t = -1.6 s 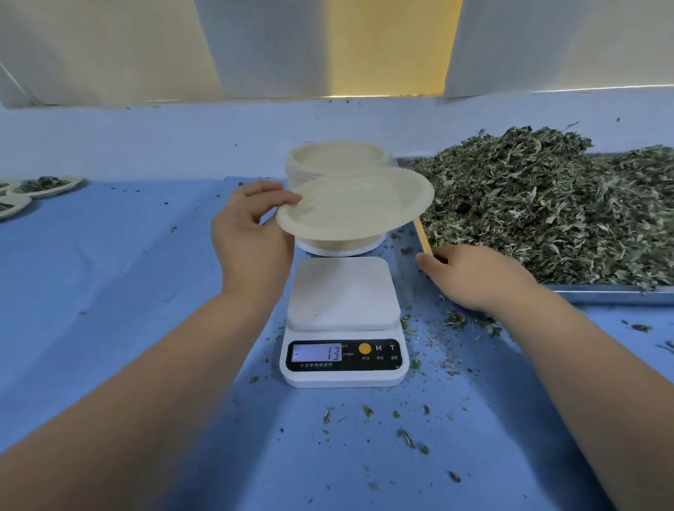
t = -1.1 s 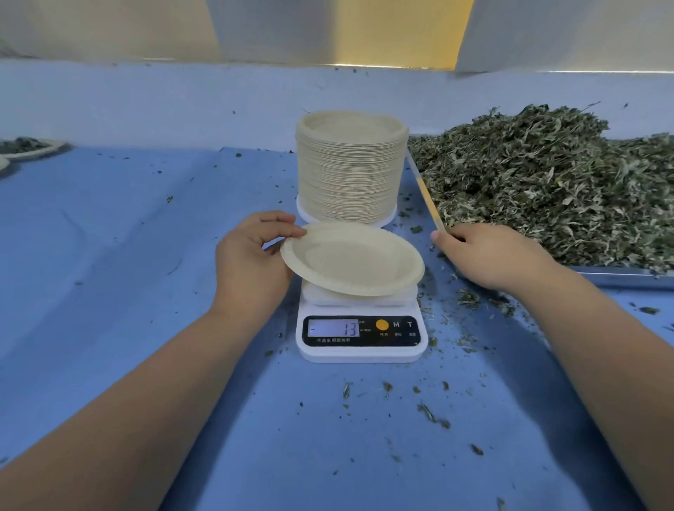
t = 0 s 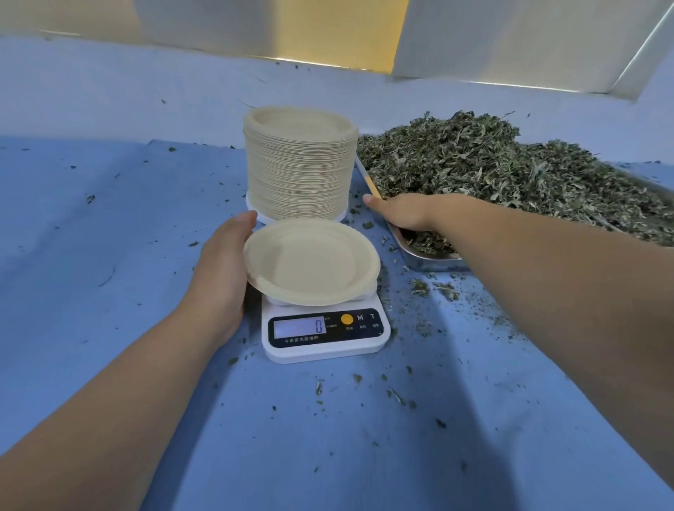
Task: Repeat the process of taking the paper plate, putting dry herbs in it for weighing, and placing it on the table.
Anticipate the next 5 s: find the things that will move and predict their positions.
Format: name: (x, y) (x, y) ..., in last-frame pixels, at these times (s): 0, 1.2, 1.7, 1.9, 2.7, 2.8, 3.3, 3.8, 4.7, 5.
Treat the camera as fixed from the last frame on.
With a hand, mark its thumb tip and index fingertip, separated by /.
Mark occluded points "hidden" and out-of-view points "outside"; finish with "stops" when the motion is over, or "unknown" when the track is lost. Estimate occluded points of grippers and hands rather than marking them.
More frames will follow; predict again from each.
beige paper plate: (312, 260) (312, 260) (312, 260) (312, 260) (312, 260) (312, 260) (312, 260) (312, 260) (290, 254) (94, 259)
handful of dried herbs: hidden hidden hidden (414, 227) (314, 200) (301, 234) (317, 254) (317, 254) (291, 246) (98, 250)
left hand: (254, 217)/(273, 218) (249, 224)/(267, 228) (252, 229)/(269, 236) (250, 230)/(264, 233) (255, 225)/(268, 221) (256, 226)/(266, 219) (255, 228)/(267, 220) (260, 228)/(288, 212) (227, 221)/(240, 230) outside/(14, 222)
right hand: (360, 194)/(398, 232) (398, 211)/(423, 236) (413, 206)/(432, 230) (412, 206)/(431, 230) (306, 161)/(314, 198) (278, 224)/(288, 242) (348, 185)/(350, 207) (398, 225)/(423, 259) (336, 220)/(343, 247) (149, 228)/(178, 240)

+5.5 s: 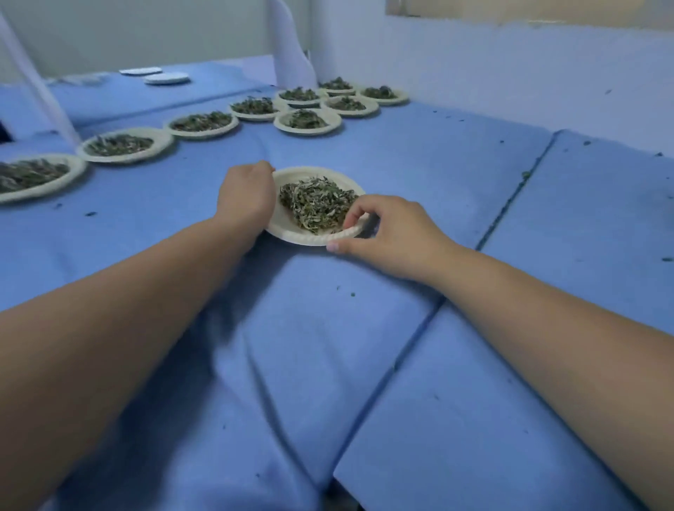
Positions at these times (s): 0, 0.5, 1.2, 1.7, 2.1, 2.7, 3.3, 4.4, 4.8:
beige paper plate: (315, 206) (244, 145) (252, 139) (252, 139) hidden hidden hidden hidden hidden
handful of dried herbs: (317, 202) (246, 142) (254, 136) (254, 136) hidden hidden hidden hidden hidden
left hand: (260, 171)/(280, 181) (213, 166)/(221, 182) (293, 165)/(295, 170) outside outside outside outside outside outside
right hand: (326, 247)/(350, 235) (249, 162)/(270, 159) (297, 157)/(310, 138) outside outside outside outside outside outside

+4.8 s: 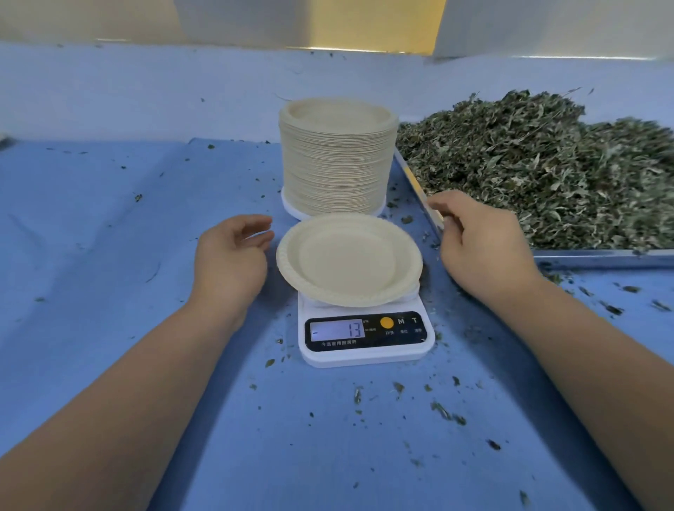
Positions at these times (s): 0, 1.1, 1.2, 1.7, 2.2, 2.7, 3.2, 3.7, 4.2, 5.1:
handful of dried herbs: hidden hidden hidden hidden hidden hidden hidden hidden (474, 210) (347, 254)
left hand: (256, 250)/(269, 220) (288, 212)/(315, 230) (288, 214)/(314, 230) (283, 213)/(307, 229) (285, 214)/(311, 222) (284, 214)/(310, 216) (284, 218)/(313, 217) (285, 222)/(312, 215) (283, 218)/(309, 221) (283, 217)/(298, 220)
right hand: (451, 220)/(432, 198) (443, 210)/(466, 236) (448, 211)/(477, 232) (445, 201)/(477, 239) (460, 195)/(473, 219) (443, 206)/(455, 216) (425, 218)/(454, 200) (432, 216)/(464, 246) (480, 167)/(485, 205) (400, 171)/(418, 204)

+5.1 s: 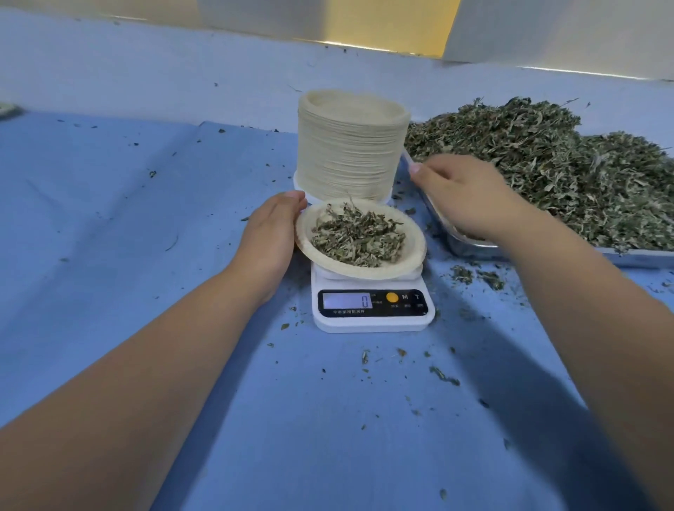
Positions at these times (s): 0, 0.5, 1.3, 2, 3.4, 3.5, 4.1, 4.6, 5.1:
pinch of dried herbs: hidden hidden hidden hidden (463, 199) (462, 199) (422, 140) (372, 204) (370, 219)
right hand: (412, 161)/(425, 193) (440, 208)/(468, 245) (488, 211)/(516, 248) (468, 213)/(481, 245) (461, 197)/(482, 233) (459, 198)/(480, 234) (428, 126)/(450, 172) (362, 166)/(383, 196) (413, 189)/(404, 196)

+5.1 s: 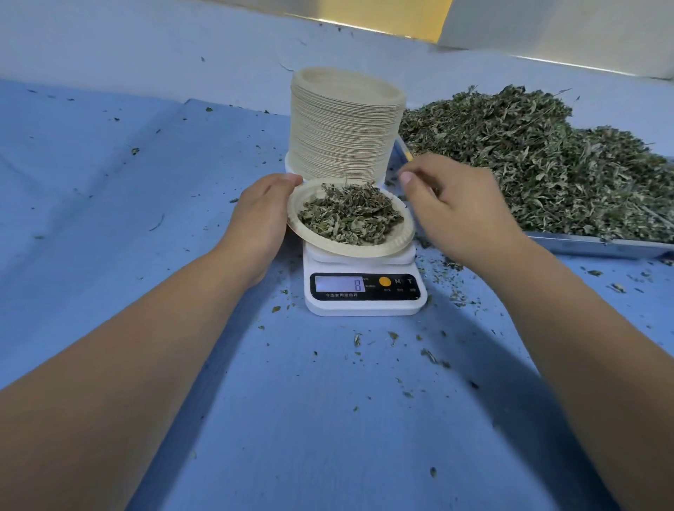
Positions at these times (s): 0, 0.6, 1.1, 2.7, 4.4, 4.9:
beige paper plate: (351, 217) (351, 217) (351, 217) (329, 198) hidden hidden
handful of dried herbs: (349, 216) (349, 216) (349, 216) (324, 196) hidden hidden
left hand: (293, 181)/(308, 182) (291, 185)/(308, 184) (292, 185)/(310, 185) (275, 163)/(291, 168) unknown
right hand: (409, 172)/(399, 179) (423, 252)/(408, 228) (465, 258)/(434, 251) (370, 231)/(374, 209) unknown

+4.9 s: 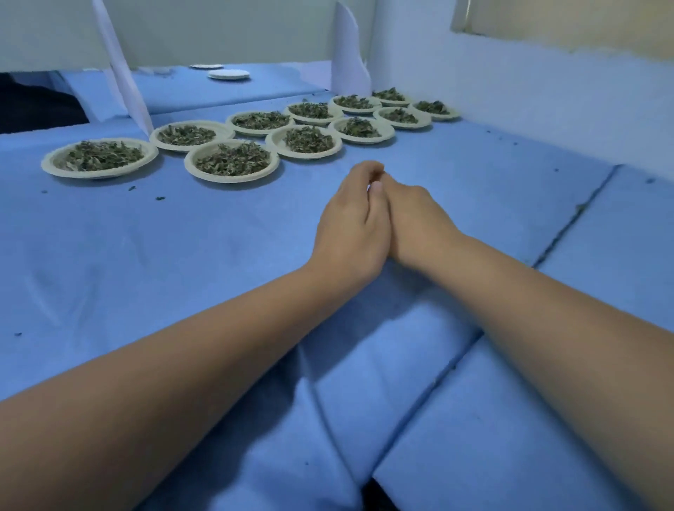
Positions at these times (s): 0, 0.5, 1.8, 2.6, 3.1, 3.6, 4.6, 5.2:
left hand: (373, 184)/(380, 168) outside outside outside outside outside outside outside

